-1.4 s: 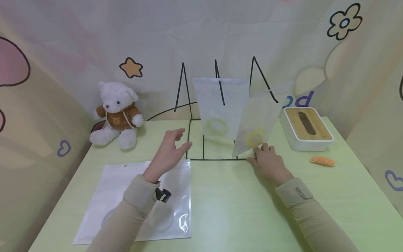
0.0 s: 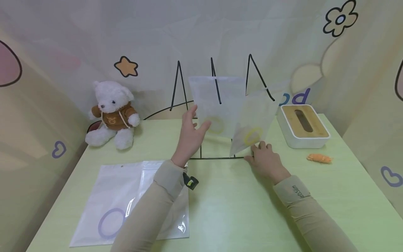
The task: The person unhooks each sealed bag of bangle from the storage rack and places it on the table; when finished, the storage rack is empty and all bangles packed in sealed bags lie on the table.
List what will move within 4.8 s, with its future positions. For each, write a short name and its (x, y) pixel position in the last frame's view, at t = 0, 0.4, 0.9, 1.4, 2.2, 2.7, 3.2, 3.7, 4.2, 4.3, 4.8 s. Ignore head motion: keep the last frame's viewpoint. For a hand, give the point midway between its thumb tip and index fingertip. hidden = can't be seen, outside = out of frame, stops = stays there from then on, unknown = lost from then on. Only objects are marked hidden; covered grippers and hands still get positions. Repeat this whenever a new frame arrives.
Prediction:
left hand: (206, 114) (199, 111) (198, 109) (198, 109) (199, 106) (197, 105) (197, 105) (197, 105) (198, 103) stops

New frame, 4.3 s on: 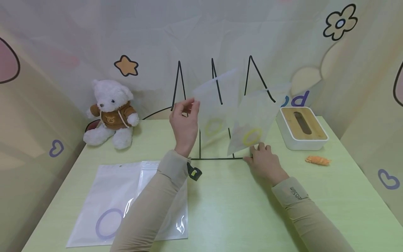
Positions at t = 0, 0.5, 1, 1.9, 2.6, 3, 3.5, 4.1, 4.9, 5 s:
sealed bag with green bangle: (217, 111) (215, 111) (213, 116) (214, 119) (215, 123) (217, 126) (217, 128) (216, 130) stops
left hand: (200, 103) (200, 102) (198, 102) (200, 105) (199, 107) (199, 109) (199, 110) (198, 112) stops

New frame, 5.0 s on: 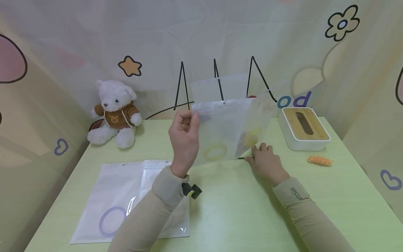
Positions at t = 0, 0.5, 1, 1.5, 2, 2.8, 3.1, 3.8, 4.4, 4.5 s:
sealed bag with green bangle: (219, 132) (219, 136) (221, 150) (226, 169) (220, 166) (217, 178) (216, 182) (216, 188) (218, 193) (218, 193)
left hand: (200, 115) (196, 119) (196, 132) (201, 145) (198, 141) (199, 147) (200, 148) (198, 151) (197, 154) (197, 155)

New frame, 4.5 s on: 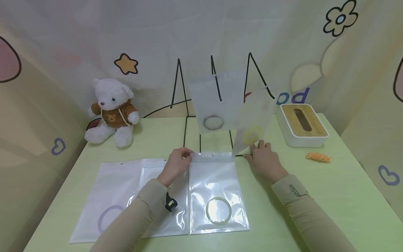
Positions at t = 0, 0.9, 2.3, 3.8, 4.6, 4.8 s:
left hand: (195, 153) (194, 156) (192, 157) (188, 152) (190, 144) (190, 144)

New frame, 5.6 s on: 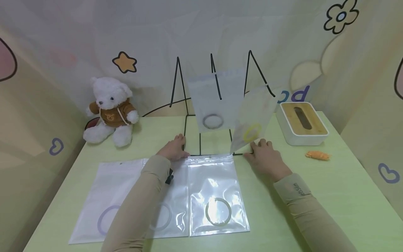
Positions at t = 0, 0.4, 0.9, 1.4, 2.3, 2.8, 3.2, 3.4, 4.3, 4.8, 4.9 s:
sealed bag with yellow bangle: (255, 115) (255, 115) (255, 115) (255, 115) (255, 115) (255, 114) (254, 115) (254, 115) (260, 114) (265, 116) (266, 116)
right hand: (247, 146) (254, 153) (274, 122) (284, 98) (281, 91) (282, 91) (283, 91) (283, 93) (288, 95) (292, 93) (293, 92)

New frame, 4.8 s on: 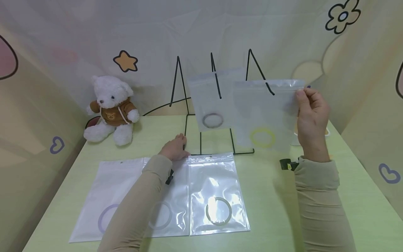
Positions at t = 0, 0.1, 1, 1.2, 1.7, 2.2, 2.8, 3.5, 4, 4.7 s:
sealed bag with yellow bangle: (266, 116) (266, 116) (271, 119) (272, 121) (273, 122) (275, 123) (277, 125) (278, 128) (283, 140) (279, 153)
right hand: (293, 93) (294, 92) (297, 94) (298, 94) (300, 96) (302, 97) (305, 99) (307, 102) (312, 114) (304, 124)

